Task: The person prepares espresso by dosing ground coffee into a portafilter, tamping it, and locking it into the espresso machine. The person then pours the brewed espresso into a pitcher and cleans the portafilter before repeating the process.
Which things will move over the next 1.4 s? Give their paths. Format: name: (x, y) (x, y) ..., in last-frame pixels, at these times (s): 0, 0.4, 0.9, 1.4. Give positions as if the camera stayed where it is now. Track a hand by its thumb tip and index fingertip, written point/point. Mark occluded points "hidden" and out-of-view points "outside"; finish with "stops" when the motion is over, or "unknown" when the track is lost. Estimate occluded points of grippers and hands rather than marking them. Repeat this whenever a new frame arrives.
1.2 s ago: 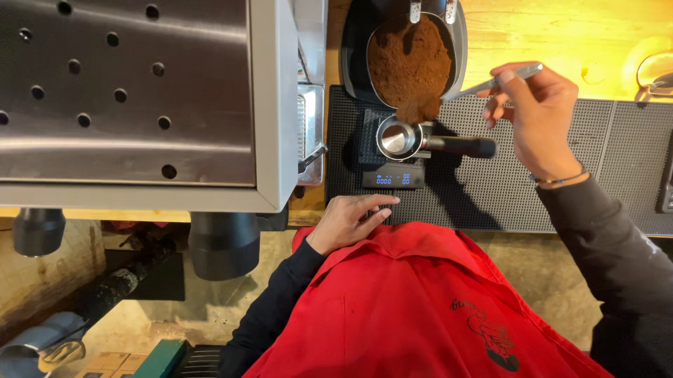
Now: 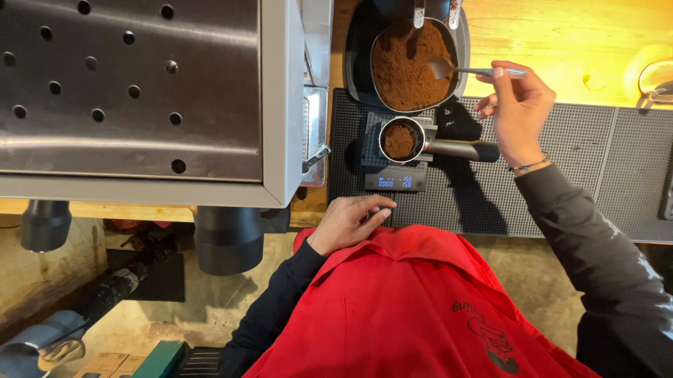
metal spoon: (475, 70) (487, 79) (457, 127) (503, 87)
right hand: (499, 69)/(493, 65) (519, 73)/(511, 76) (498, 130)/(492, 126) (537, 79)/(530, 80)

